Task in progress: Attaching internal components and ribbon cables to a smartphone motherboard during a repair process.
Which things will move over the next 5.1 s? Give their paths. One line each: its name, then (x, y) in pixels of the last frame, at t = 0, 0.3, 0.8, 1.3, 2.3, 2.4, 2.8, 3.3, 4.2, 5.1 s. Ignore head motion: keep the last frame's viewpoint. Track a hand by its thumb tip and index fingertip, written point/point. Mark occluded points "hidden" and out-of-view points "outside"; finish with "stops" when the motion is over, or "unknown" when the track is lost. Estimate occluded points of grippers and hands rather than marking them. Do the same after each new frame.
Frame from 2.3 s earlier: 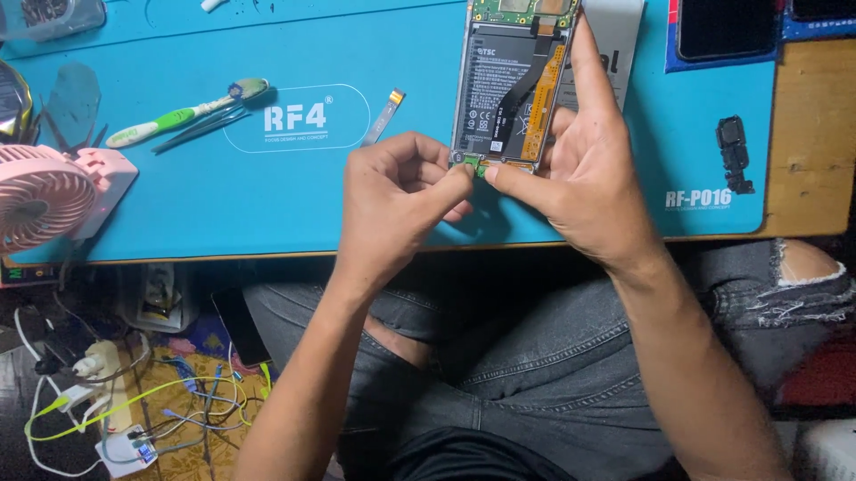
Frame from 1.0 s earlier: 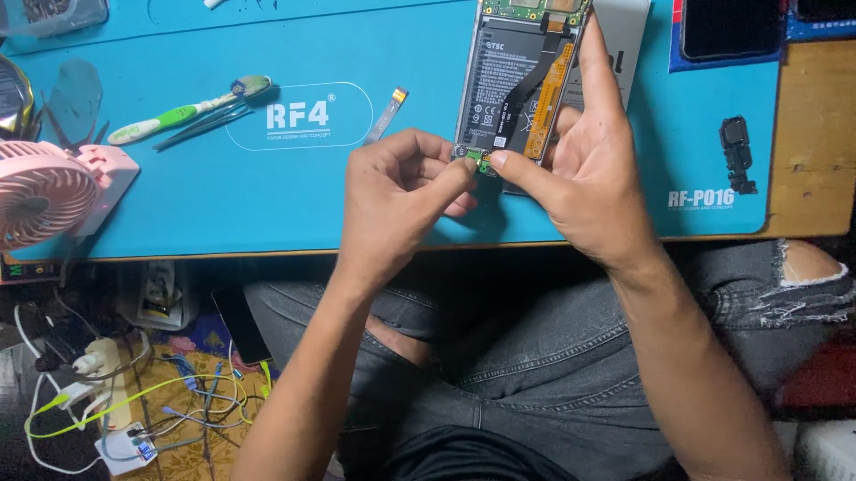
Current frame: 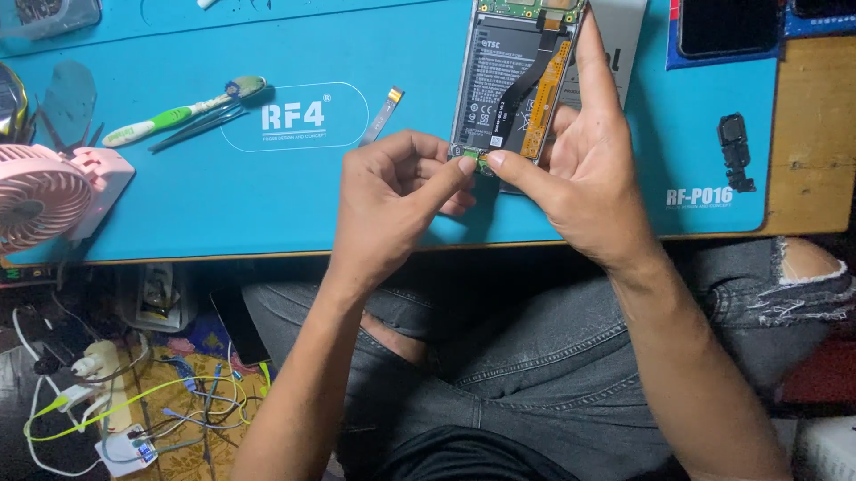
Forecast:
opened smartphone: (515, 53) (514, 55) (511, 58) (509, 59) (510, 63) (510, 63) (510, 63) (510, 62) (511, 56) (542, 65)
black ribbon cable with orange ends: (374, 126) (374, 126) (374, 126) (374, 126) (374, 126) (374, 126) (374, 126) (374, 126) (374, 126) (390, 101)
small green charging board: (477, 160) (477, 160) (477, 164) (479, 165) (474, 163) (474, 163) (475, 162) (475, 162) (479, 166) (500, 167)
left hand: (473, 161)/(458, 168) (473, 158)/(460, 168) (468, 158)/(460, 171) (474, 162)/(462, 174) (471, 159)/(458, 174) (471, 161)/(460, 175) (472, 161)/(462, 175) (471, 162)/(461, 176) (466, 160)/(459, 175) (380, 112)/(390, 96)
right hand: (485, 151)/(579, 9) (483, 150)/(578, 9) (483, 150)/(574, 6) (483, 152)/(574, 5) (467, 157)/(575, 7) (469, 158)/(576, 8) (471, 157)/(572, 7) (471, 155)/(569, 5) (488, 165)/(565, 1) (517, 170)/(590, 8)

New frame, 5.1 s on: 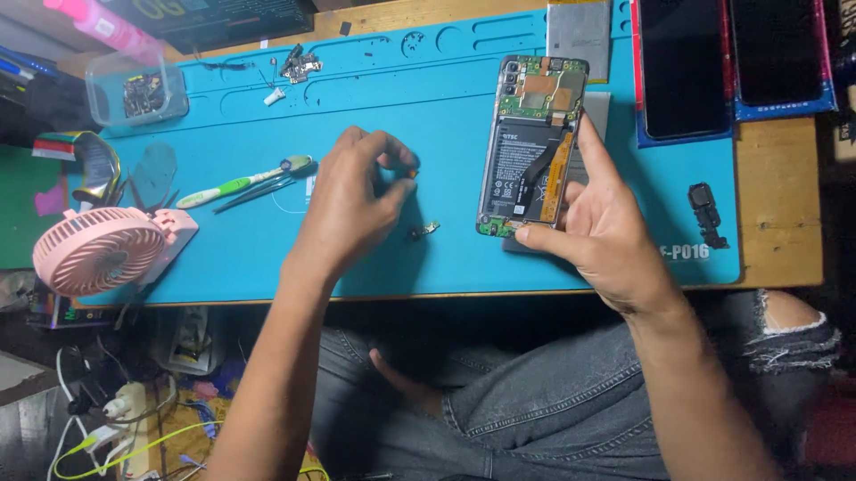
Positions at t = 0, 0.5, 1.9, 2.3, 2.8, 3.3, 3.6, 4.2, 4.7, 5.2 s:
opened smartphone: (532, 148) (514, 157) (543, 148) (538, 152) (532, 152) (536, 153) (533, 153) (520, 149) stops
black ribbon cable with orange ends: (411, 174) (448, 198) (522, 169) (519, 174) (505, 176) (514, 169) (509, 169) (492, 174) (493, 177) (499, 176)
small green charging board: (502, 227) (494, 238) (513, 235) (517, 238) (519, 239) (518, 238) (520, 239) (501, 240) stops
left hand: (403, 182)/(411, 170) (437, 152)/(427, 144) (507, 243)/(493, 204) (499, 230)/(496, 211) (501, 235)/(496, 216) (497, 231)/(496, 214) (501, 226)/(492, 214) (496, 217)/(484, 215) (494, 225)/(486, 214) (489, 222)/(485, 215)
right hand: (515, 230)/(569, 106) (500, 239)/(542, 110) (511, 203)/(577, 103) (510, 208)/(570, 107) (507, 207)/(558, 106) (510, 203)/(565, 109) (506, 203)/(565, 109) (499, 234)/(556, 105) stops

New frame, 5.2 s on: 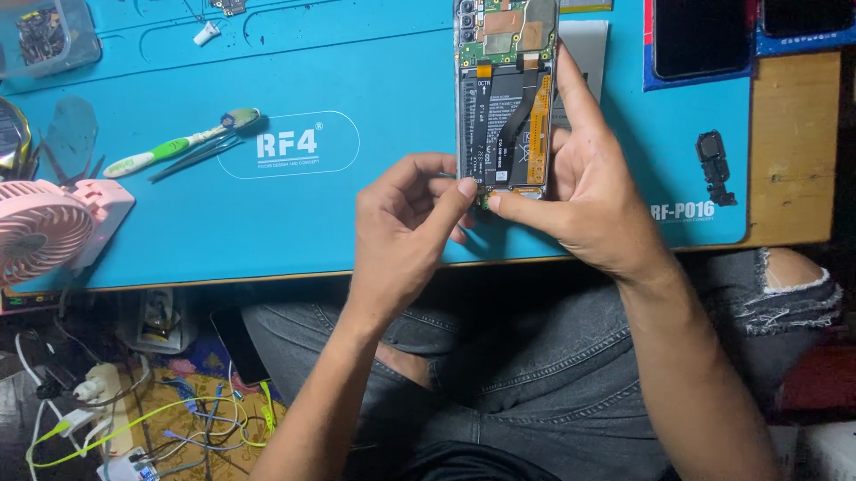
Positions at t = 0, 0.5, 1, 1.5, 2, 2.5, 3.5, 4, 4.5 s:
opened smartphone: (506, 94) (505, 95) (485, 108) (402, 164) (382, 180) (384, 179) (388, 178) (411, 170) (420, 158)
black ribbon cable with orange ends: (481, 127) (484, 127) (468, 139) (394, 193) (337, 200) (355, 234) (376, 246) (399, 190) (405, 179)
small green charging board: (484, 200) (484, 201) (471, 214) (406, 265) (386, 275) (390, 279) (399, 278) (423, 266) (416, 260)
left hand: (471, 183)/(466, 174) (473, 186)/(453, 147) (460, 197)/(430, 145) (382, 232)/(335, 176) (342, 226)/(334, 191) (362, 242)/(363, 238) (374, 241)/(372, 236) (361, 244)/(344, 208) (394, 263)/(373, 201)
right hand: (482, 195)/(545, 36) (484, 195)/(546, 39) (472, 209)/(529, 69) (405, 264)/(434, 114) (384, 275)/(415, 132) (388, 281)/(416, 130) (390, 266)/(421, 126) (411, 256)/(444, 118) (410, 247)/(453, 113)

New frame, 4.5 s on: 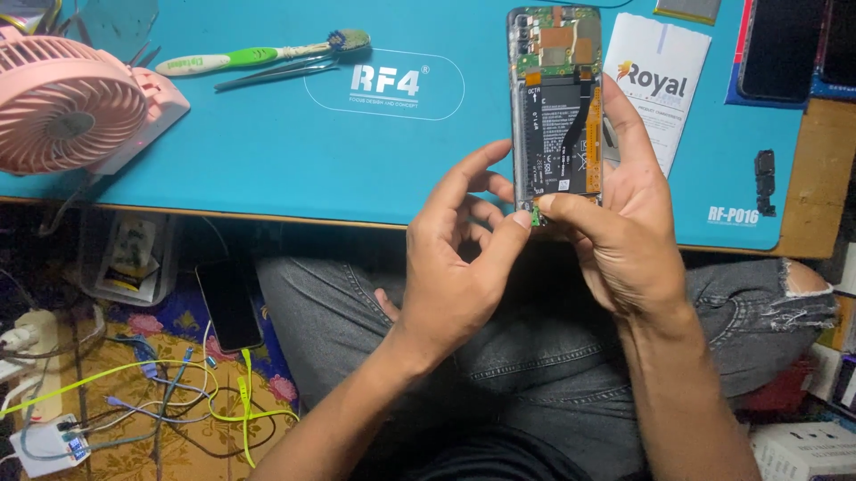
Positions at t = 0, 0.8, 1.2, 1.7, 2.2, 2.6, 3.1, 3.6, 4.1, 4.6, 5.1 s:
opened smartphone: (556, 115) (603, 121) (653, 112) (574, 64) (548, 164) stops
black ribbon cable with orange ends: (535, 134) (580, 95) (637, 77) (548, 27) (567, 139) (574, 135) (565, 127) (588, 134) (587, 137) (582, 136) (579, 129)
small green charging board: (536, 215) (503, 119) (559, 84) (466, 55) (526, 93) (528, 91) (528, 87) (536, 101) (532, 94) stops
white Royal packet: (646, 107) (646, 107) (646, 107) (543, 139) (545, 125) stops
left hand: (524, 213)/(510, 147) (496, 137)/(510, 88) (543, 100)/(574, 55) (468, 82)/(478, 9) (509, 105)/(556, 89) (504, 107)/(525, 80) (503, 103)/(519, 70) (517, 103)/(527, 86) (518, 98)/(526, 85) stops
right hand: (535, 201)/(595, 78) (780, 102)/(644, 85) (781, 130)/(735, 121) (530, 202)/(547, 177) (606, 145)/(619, 115) (560, 122)/(561, 102) (569, 118)/(564, 114) (552, 118)/(550, 111) (546, 105)/(537, 97) (539, 102)/(531, 94) (538, 97)/(534, 96)

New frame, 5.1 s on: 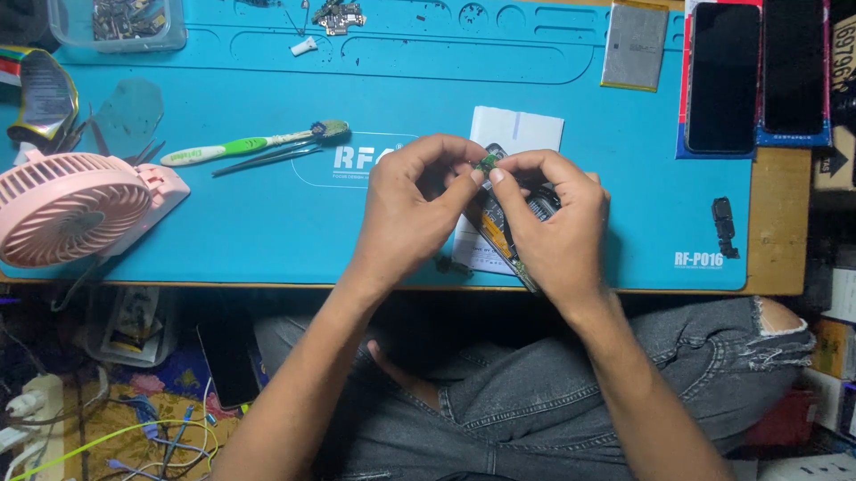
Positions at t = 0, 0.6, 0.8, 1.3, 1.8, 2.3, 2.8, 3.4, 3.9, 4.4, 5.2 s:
black ribbon cable with orange ends: (535, 195) hidden hidden hidden hidden hidden hidden (458, 144) (459, 138) (459, 146) (462, 149)
small green charging board: (487, 166) (485, 166) (481, 166) (472, 179) (470, 169) (468, 168) (465, 169) (417, 193) stops
left hand: (476, 172)/(485, 154) (477, 171)/(484, 163) (470, 170)/(476, 165) (469, 186)/(475, 169) (451, 174)/(465, 164) (468, 176)/(470, 159) (460, 175)/(465, 160) (410, 185)/(407, 184) (416, 186)/(418, 185) stops
right hand: (496, 169)/(492, 168) (498, 174)/(489, 173) (492, 177)/(486, 174) (498, 179)/(482, 174) (481, 181)/(480, 165) (474, 173)/(481, 175) (478, 173)/(480, 175) (423, 196)/(430, 186) (424, 197)/(430, 197) stops

